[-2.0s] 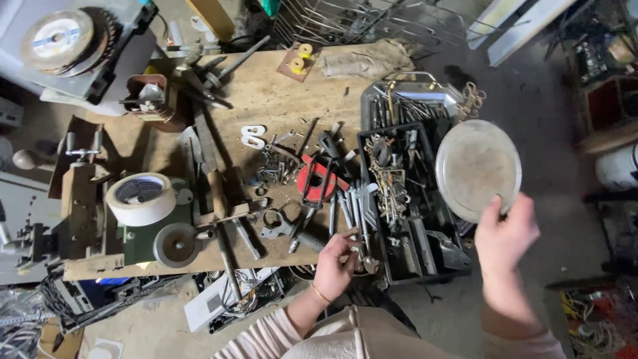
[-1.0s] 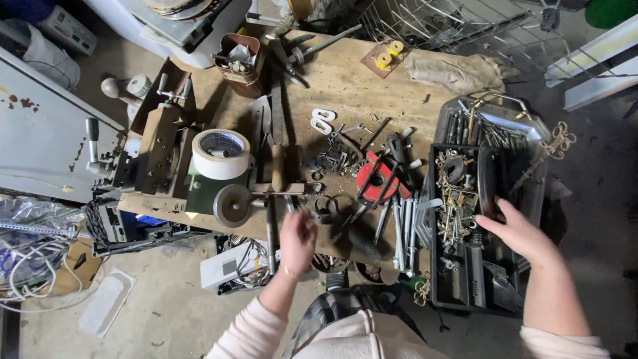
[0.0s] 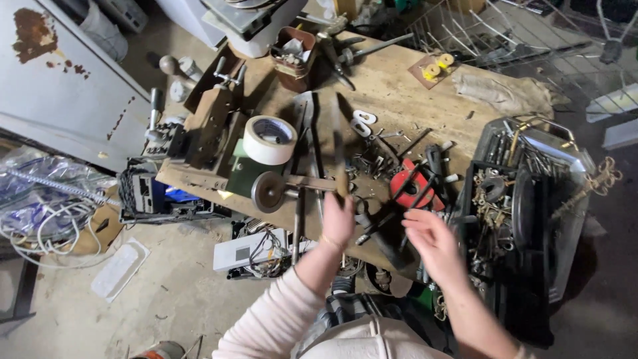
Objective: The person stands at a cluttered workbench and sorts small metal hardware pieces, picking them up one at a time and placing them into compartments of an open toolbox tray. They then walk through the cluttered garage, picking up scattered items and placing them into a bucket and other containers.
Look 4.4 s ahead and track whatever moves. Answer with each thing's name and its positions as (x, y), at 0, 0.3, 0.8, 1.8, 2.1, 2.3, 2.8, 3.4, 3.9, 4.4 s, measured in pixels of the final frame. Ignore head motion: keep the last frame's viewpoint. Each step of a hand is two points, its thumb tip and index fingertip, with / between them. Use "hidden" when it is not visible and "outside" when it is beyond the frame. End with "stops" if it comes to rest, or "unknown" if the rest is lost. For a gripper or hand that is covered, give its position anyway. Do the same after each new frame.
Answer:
wooden-handled file: (339, 155) (371, 196) (390, 209) (351, 189) (358, 184) (359, 183) (341, 183) (340, 179) (323, 165) (309, 185)
long narrow chisel bit: (300, 204) (300, 204) (300, 204) (317, 196) (318, 195) (317, 194) (307, 182) (298, 183) (295, 180) (288, 201)
black drill side handle: (384, 239) (384, 239) (384, 239) (384, 239) (384, 239) (384, 239) (384, 239) (384, 239) (384, 239) (374, 213)
left hand: (354, 196)/(347, 198) (374, 261)/(364, 236) (337, 214)/(331, 206) (329, 244)/(320, 237) (333, 223)/(319, 219) (342, 220)/(322, 215) (321, 228)/(310, 213) (303, 227)/(293, 210) (295, 226)/(287, 211) (310, 234)/(304, 217)
right hand: (407, 229)/(410, 210) (359, 232)/(360, 225) (384, 240)/(384, 234) (350, 224)/(353, 216) (357, 219)/(360, 212) (356, 218)/(361, 210) (336, 215)/(342, 204) (335, 205)/(347, 189) (310, 215)/(325, 193) (360, 222)/(360, 212)

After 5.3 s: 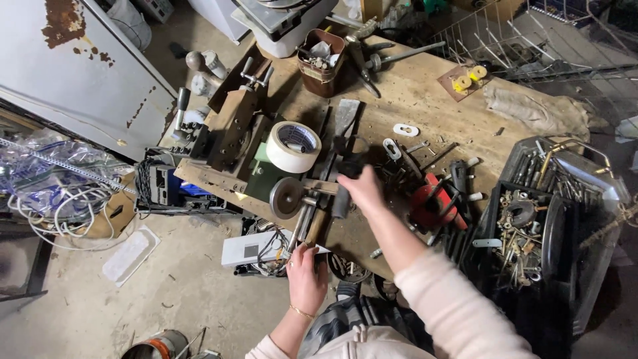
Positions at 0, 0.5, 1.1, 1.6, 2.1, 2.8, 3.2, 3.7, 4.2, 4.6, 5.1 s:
black drill side handle: (345, 187) (329, 178) stops
red plastic housing: (434, 204) (434, 204) (429, 204) (428, 207) (432, 177) (324, 132) (315, 118) (299, 117) stops
dark bent metal rods: (439, 204) (439, 204) (432, 199) (422, 197) (419, 154) hidden hidden (344, 128) (340, 122) stops
bunch of long silver bolts: (455, 249) (455, 249) (455, 249) (455, 249) (455, 249) (455, 249) (455, 249) (455, 249) (453, 245) (446, 245) (439, 244)
thick long anchor bolt: (405, 237) (405, 237) (405, 237) (405, 237) (405, 237) (405, 237) (405, 237) (405, 237) (420, 223) (416, 231) (403, 232)
slim long anchor bolt: (429, 247) (429, 247) (429, 247) (429, 247) (429, 247) (429, 247) (429, 247) (429, 247) (430, 240) (426, 232) (414, 228)
left hand: (321, 263)/(317, 248) (344, 267)/(347, 255) (422, 213)/(404, 207) (425, 206)/(406, 200) (424, 167)/(408, 161) (343, 99)/(316, 93) (320, 105)/(308, 93) (359, 122)/(329, 98) (419, 256)/(404, 231) (411, 261)/(402, 238) (403, 258)/(388, 250)
right hand: (337, 178)/(355, 171) (340, 184)/(355, 171) (443, 211)/(450, 209) (446, 217)/(447, 212) (466, 216)/(473, 201) (481, 248)/(475, 230) (499, 256)/(493, 238) (503, 254)/(498, 238) (424, 278)/(429, 267) (438, 273)/(447, 265) (436, 274)/(445, 259)

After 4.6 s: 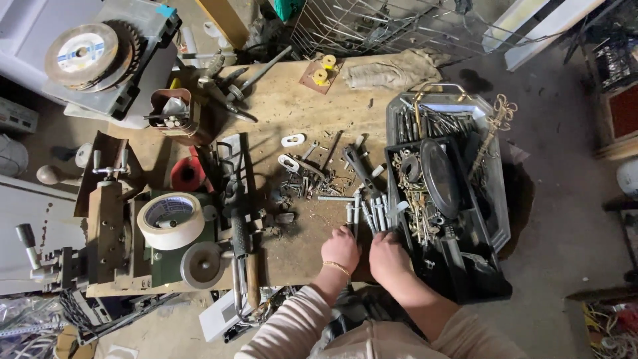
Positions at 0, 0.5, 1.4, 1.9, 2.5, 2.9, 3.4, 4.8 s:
bunch of long silver bolts: (378, 219) (370, 222) (363, 248) (456, 213) (551, 196) (464, 103) (427, 114) (438, 114)
thick long anchor bolt: (349, 219) (332, 231) (324, 223) (461, 222) hidden hidden hidden hidden
slim long anchor bolt: (356, 216) (338, 222) (330, 214) (450, 198) hidden hidden hidden hidden
left hand: (359, 248)/(342, 231) (345, 253)/(332, 251) (327, 239)/(324, 230) (438, 252)/(443, 225) (521, 225)/(508, 207) (424, 260)/(421, 254) (395, 270)/(389, 264) (323, 174)/(319, 177)
right hand: (381, 248)/(386, 236) (379, 251)/(381, 233) (358, 266)/(360, 257) (438, 251)/(436, 221) (534, 220)/(529, 194) (489, 118)/(478, 110) (455, 125)/(436, 110) (525, 204)/(538, 179)

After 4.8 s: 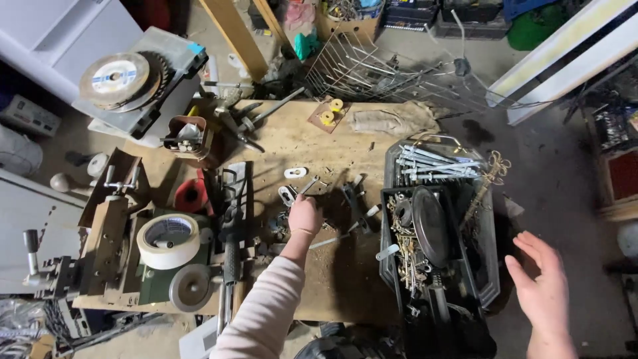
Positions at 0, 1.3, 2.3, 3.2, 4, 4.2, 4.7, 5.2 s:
short silver threaded rod: (324, 242) (324, 242) (324, 242) (324, 242) (372, 259) (428, 282) (476, 184) (436, 174)
white oval keyhole plate: (295, 173) (295, 173) (285, 170) (279, 176) stops
left hand: (319, 207)/(315, 209) (289, 192)/(287, 190) (281, 178)/(279, 175) (316, 235)/(321, 232) (371, 273)/(377, 272) (413, 294)/(418, 282) (366, 288)/(360, 272) (301, 245)/(296, 242)
right hand: (509, 259)/(522, 235) (452, 159)/(444, 155) (461, 173)/(460, 151) (503, 247)/(509, 229) (449, 301)/(440, 280) (416, 289)/(407, 272) (481, 189)/(470, 188) (440, 177)/(435, 169)

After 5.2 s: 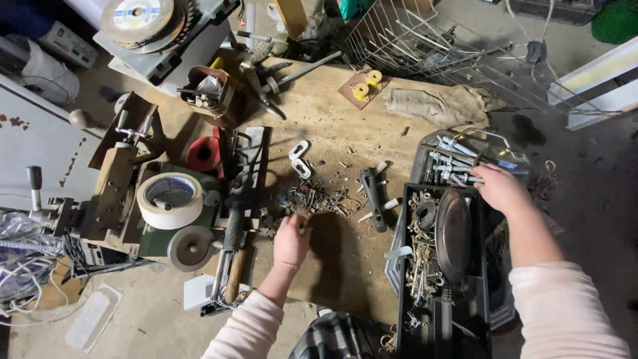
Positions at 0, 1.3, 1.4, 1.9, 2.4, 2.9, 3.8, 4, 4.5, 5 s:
handful of small screws: hidden hidden hidden hidden (302, 214) (359, 281) (378, 302) (378, 300) (378, 296) (363, 286)
left hand: (310, 228)/(305, 223) (317, 235)/(313, 225) (321, 234)/(315, 225) (299, 206)/(301, 202) (310, 223)/(307, 217) (347, 273)/(348, 266) (314, 198)/(310, 201) (314, 201)/(310, 204) (317, 211)/(316, 219) (311, 217)/(316, 223)
right hand: (477, 184)/(472, 172) (504, 314)/(501, 298) (495, 309)/(490, 294) (483, 314)/(480, 297) (451, 312)/(439, 296) (362, 267)/(351, 267) (375, 279)/(365, 283) (375, 279)/(366, 282) (378, 282)/(376, 278) (365, 267)/(361, 274)

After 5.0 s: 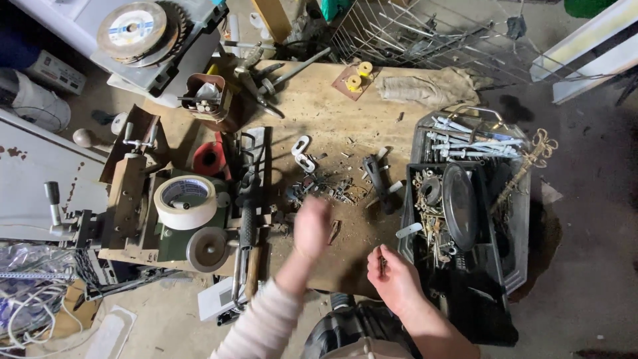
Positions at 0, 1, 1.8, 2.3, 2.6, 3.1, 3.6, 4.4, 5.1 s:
white oval keyhole plate: (305, 163) (305, 163) (305, 163) (305, 163) (305, 163) (308, 160) (331, 163) stops
handful of small screws: (382, 264) (392, 274) (380, 267) (394, 274) (394, 270) (396, 272) (391, 268) (372, 247) (372, 252)
left hand: (323, 205)/(328, 211) (287, 182)/(289, 181) (382, 256)/(380, 262) (320, 211)/(323, 191) (312, 199)/(318, 193) (305, 167)/(305, 171) (313, 168)/(313, 174) (322, 202)/(330, 201) (305, 194)/(302, 194)
right hand: (381, 247)/(378, 253) (386, 250)/(382, 260) (382, 247)/(374, 252) (390, 253)/(387, 266) (390, 250)/(384, 260) (390, 249)/(386, 260) (385, 247)/(383, 260) (371, 233)/(363, 233) (372, 240)/(366, 237)

